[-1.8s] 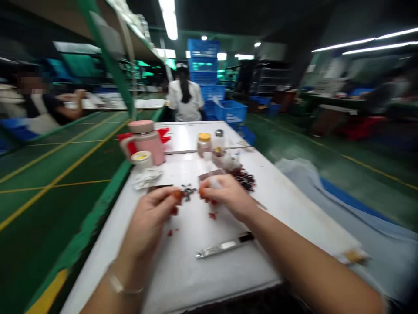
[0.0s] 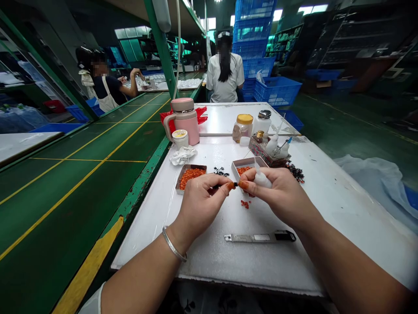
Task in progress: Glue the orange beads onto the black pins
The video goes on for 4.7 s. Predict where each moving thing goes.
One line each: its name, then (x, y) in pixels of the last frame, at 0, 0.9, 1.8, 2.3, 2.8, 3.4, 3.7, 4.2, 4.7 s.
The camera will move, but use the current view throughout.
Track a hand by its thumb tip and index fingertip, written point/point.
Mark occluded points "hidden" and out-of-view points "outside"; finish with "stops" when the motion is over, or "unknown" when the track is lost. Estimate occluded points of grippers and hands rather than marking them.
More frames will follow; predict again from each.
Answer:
white glue bottle: (262, 180) (261, 178) (265, 180) (264, 189) (262, 191) (260, 195) (266, 188) (263, 184) (263, 190)
right hand: (238, 182)/(243, 192) (239, 183)/(242, 190) (240, 181)/(240, 185) (239, 188)/(235, 183) (242, 187)/(236, 185) (239, 188)/(232, 182) (240, 186)/(235, 171) (235, 182)/(237, 184) (237, 185)/(239, 188)

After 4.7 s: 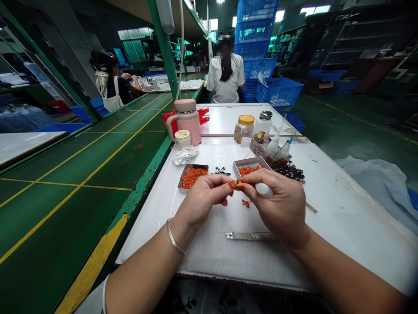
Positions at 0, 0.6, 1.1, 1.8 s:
white glue bottle: (263, 188) (265, 186) (266, 179) (293, 164)
small black pin: (236, 182) (236, 179) (223, 179) (229, 178)
left hand: (241, 185)/(241, 190) (235, 179)/(232, 178) (230, 176)/(233, 173) (232, 182)/(239, 185)
right hand: (238, 184)/(240, 187) (238, 182)/(239, 180) (240, 182)/(244, 178) (277, 166)/(281, 161)

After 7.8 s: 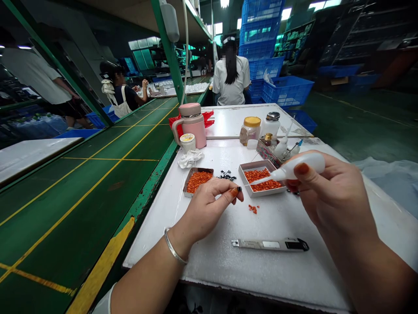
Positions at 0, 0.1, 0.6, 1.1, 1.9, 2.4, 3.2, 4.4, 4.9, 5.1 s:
white glue bottle: (297, 167) (299, 165) (308, 163) (265, 202) (267, 199) (272, 194) (282, 185) (271, 190) stops
small black pin: (239, 189) (239, 189) (226, 178) (221, 175) (223, 177) (225, 178) (248, 197) (247, 199) (245, 196) (244, 195)
left hand: (237, 189)/(243, 202) (238, 189)/(243, 202) (229, 181)/(233, 188) (225, 179)/(229, 183) (227, 180)/(231, 186) (228, 182)/(233, 188) (248, 198)/(251, 211) (241, 201)/(245, 211) (238, 199)/(242, 208) (238, 198)/(243, 208)
right hand: (297, 160)/(290, 165) (301, 156)/(293, 165) (280, 177)/(285, 163) (268, 203)/(267, 211) (274, 202)/(272, 205) (278, 201)/(272, 200) (258, 193)/(260, 198) (252, 197)/(254, 205) (247, 192)/(254, 201) (249, 192)/(254, 202)

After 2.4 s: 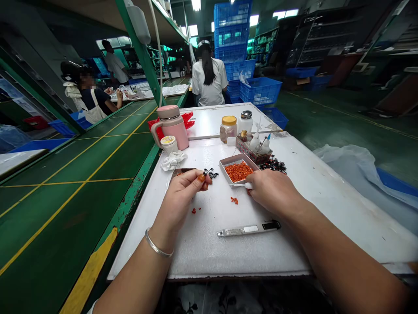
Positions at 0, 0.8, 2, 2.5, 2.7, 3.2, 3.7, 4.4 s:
white glue bottle: (250, 185) (252, 175) (245, 180) (242, 180) (243, 179) (247, 179) (245, 182) (244, 182)
small black pin: (204, 174) (226, 190) (227, 191) (224, 189) (224, 189) (221, 183) stops
left hand: (207, 177)/(212, 183) (227, 190)/(230, 201) (222, 194)/(226, 203) (219, 192)/(223, 200) (219, 192)/(224, 200) (217, 187)/(223, 195) stops
right hand: (255, 190)/(251, 190) (234, 185)/(236, 189) (230, 189)/(233, 196) (225, 185)/(232, 193) (227, 185)/(233, 193) (227, 180)/(227, 188) stops

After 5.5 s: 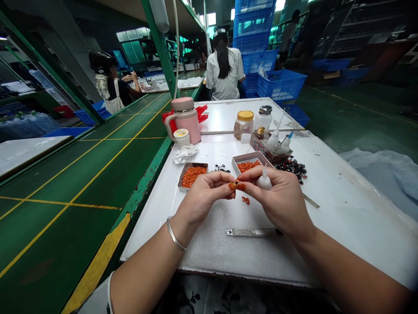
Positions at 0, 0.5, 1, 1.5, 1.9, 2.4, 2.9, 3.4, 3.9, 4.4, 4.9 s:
white glue bottle: (265, 181) (265, 184) (264, 186) (264, 186) (263, 186) (288, 166) (317, 155) (270, 173) (275, 169) (275, 166) (272, 171)
small black pin: (236, 182) (236, 183) (236, 183) (236, 185) (236, 184) (251, 172) (293, 160) hidden hidden hidden hidden
left hand: (240, 187)/(237, 184) (241, 187)/(238, 187) (240, 188)/(238, 188) (239, 188)/(238, 188) (239, 190)/(238, 189) (237, 182)/(238, 171) (224, 173)/(226, 168) (218, 177)/(221, 177) (221, 179)/(222, 180) (218, 174)/(220, 174) (218, 167)/(213, 169)
right hand: (236, 181)/(236, 183) (236, 182)/(239, 185) (237, 183)/(239, 187) (236, 184)/(237, 183) (236, 184)/(239, 184) (259, 169)/(260, 169) (301, 157)/(298, 158) (250, 173)/(252, 179) (256, 167)/(254, 173) (258, 163)/(255, 170) (255, 168)/(253, 175)

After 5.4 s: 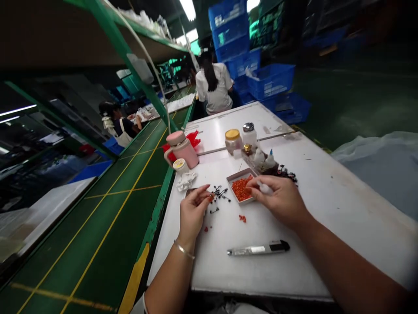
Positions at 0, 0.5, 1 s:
white glue bottle: (265, 188) (257, 196) (251, 183)
left hand: (212, 197)/(208, 187) (211, 200)/(213, 196) (219, 197)/(222, 198)
right hand: (246, 189)/(245, 191) (240, 194)/(241, 197) (235, 184)/(237, 184)

